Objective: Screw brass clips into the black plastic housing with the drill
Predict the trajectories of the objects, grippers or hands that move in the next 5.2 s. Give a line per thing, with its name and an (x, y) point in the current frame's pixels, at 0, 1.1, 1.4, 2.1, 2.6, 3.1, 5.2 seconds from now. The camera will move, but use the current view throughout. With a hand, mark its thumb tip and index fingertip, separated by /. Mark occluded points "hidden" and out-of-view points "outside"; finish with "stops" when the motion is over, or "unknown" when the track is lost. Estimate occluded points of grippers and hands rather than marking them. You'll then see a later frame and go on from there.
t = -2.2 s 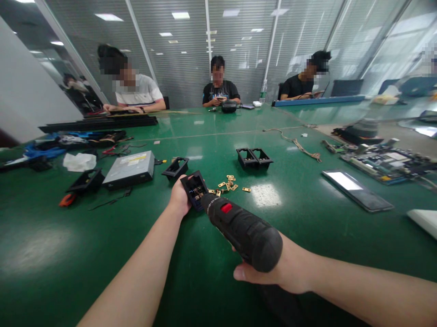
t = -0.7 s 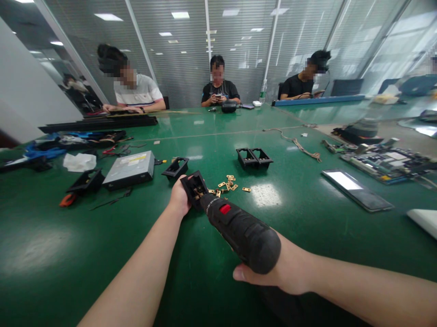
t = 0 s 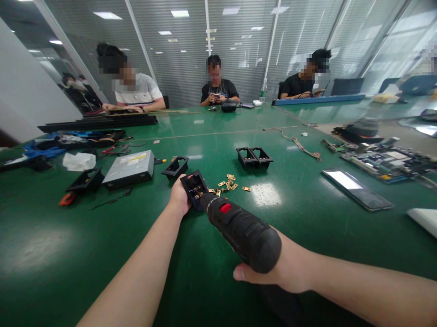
black cordless drill: (244, 234) (242, 235) (243, 233) (255, 222) (252, 222) (247, 235) (238, 233)
left hand: (191, 176)/(198, 175) (190, 177)/(198, 177) (190, 176)/(198, 177) (191, 177)/(195, 177) (190, 177)/(196, 179) (192, 176)/(200, 177) (172, 168)/(194, 175)
right hand: (235, 286)/(238, 276) (234, 284)/(236, 269) (236, 283)/(238, 264) (241, 264)/(233, 246) (241, 261)/(228, 231) (235, 290)/(232, 265) (248, 290)/(233, 248)

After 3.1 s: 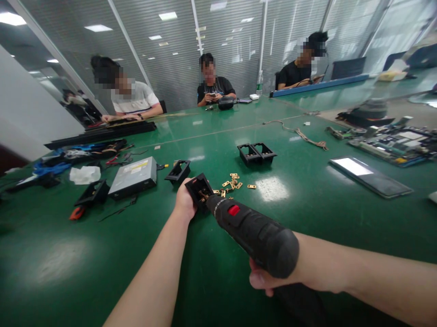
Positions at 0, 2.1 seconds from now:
black cordless drill: (257, 236) (248, 234)
left hand: (195, 179)/(203, 180) (175, 172)/(198, 177)
right hand: (251, 297)/(245, 269) (263, 294)/(244, 250)

